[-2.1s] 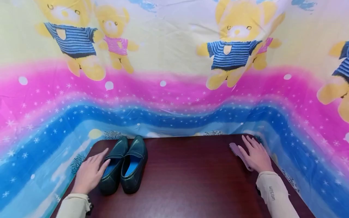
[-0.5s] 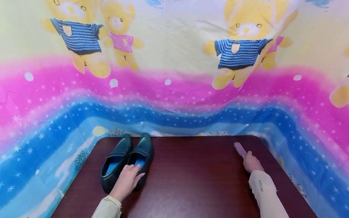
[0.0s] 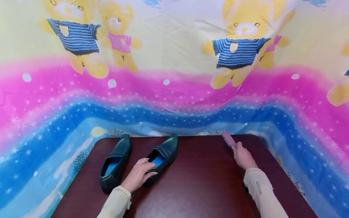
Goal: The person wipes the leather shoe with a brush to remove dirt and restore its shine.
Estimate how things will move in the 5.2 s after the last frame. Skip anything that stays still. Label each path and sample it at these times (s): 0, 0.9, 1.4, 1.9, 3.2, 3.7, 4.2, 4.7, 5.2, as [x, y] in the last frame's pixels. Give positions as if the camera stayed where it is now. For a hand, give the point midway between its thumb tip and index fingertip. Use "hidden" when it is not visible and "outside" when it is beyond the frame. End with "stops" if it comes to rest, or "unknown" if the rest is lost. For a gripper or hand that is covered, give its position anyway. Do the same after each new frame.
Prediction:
dark green leather loafer: [161, 157] [171, 158] [184, 164] [188, 165] [188, 158] stops
pink shoe brush: [230, 141] [219, 139] [213, 138] [209, 136] [168, 162] [166, 165] [167, 164] [175, 158] [182, 154]
left hand: [157, 174] [156, 161] [167, 163] [171, 160] [170, 162] stops
right hand: [236, 149] [225, 146] [220, 146] [215, 145] [178, 167] [175, 171] [176, 170] [184, 166] [189, 164]

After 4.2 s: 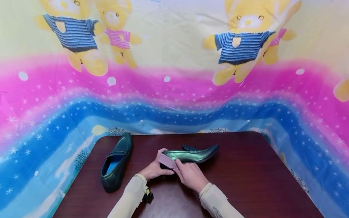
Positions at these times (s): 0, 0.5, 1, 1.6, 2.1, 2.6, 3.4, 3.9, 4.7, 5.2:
pink shoe brush: [168, 162] [176, 156] [184, 152] [167, 162] [180, 155] [174, 158] [182, 157] [186, 154] [172, 158] [186, 153]
right hand: [178, 169] [185, 164] [191, 162] [176, 169] [188, 164] [184, 167] [190, 166] [193, 165] [181, 167] [193, 162]

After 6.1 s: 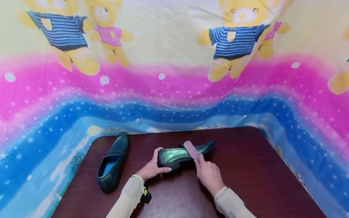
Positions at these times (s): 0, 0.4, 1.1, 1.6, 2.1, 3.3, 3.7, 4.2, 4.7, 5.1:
pink shoe brush: [192, 151] [195, 148] [189, 153] [199, 149] [187, 152] [198, 150] [208, 146] [202, 147] [205, 147] [211, 145]
right hand: [199, 162] [201, 160] [198, 164] [206, 161] [197, 164] [206, 161] [215, 154] [210, 156] [212, 153] [218, 150]

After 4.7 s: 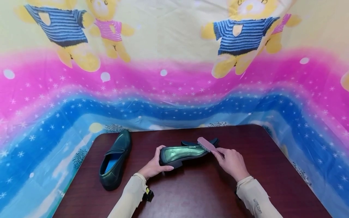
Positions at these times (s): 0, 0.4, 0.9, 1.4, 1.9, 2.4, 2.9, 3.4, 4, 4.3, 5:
pink shoe brush: [208, 146] [214, 143] [211, 144] [207, 150] [214, 144] [219, 140] [212, 145] [220, 140] [212, 146] [215, 143] [221, 139]
right hand: [215, 152] [221, 149] [219, 151] [216, 156] [223, 150] [226, 146] [221, 150] [228, 145] [221, 152] [224, 149] [229, 144]

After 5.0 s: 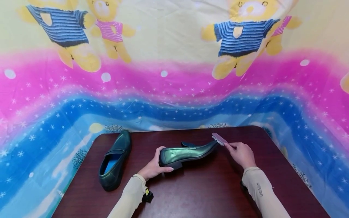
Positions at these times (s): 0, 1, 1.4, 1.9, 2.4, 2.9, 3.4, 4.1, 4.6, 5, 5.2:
pink shoe brush: [221, 140] [218, 141] [225, 143] [218, 139] [211, 148] [206, 153] [209, 152] [217, 144] [210, 151] [218, 142] [215, 142]
right hand: [229, 145] [227, 146] [231, 146] [226, 145] [219, 157] [215, 163] [218, 163] [224, 154] [219, 160] [225, 151] [222, 152]

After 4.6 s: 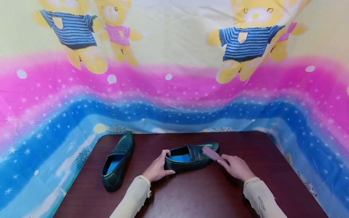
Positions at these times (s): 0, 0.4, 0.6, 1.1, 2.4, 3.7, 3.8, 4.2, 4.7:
pink shoe brush: [213, 154] [221, 145] [218, 146] [211, 154] [207, 150] [209, 148] [213, 147] [221, 144] [204, 149]
right hand: [222, 164] [228, 155] [225, 156] [220, 162] [214, 157] [216, 155] [220, 154] [227, 151] [211, 154]

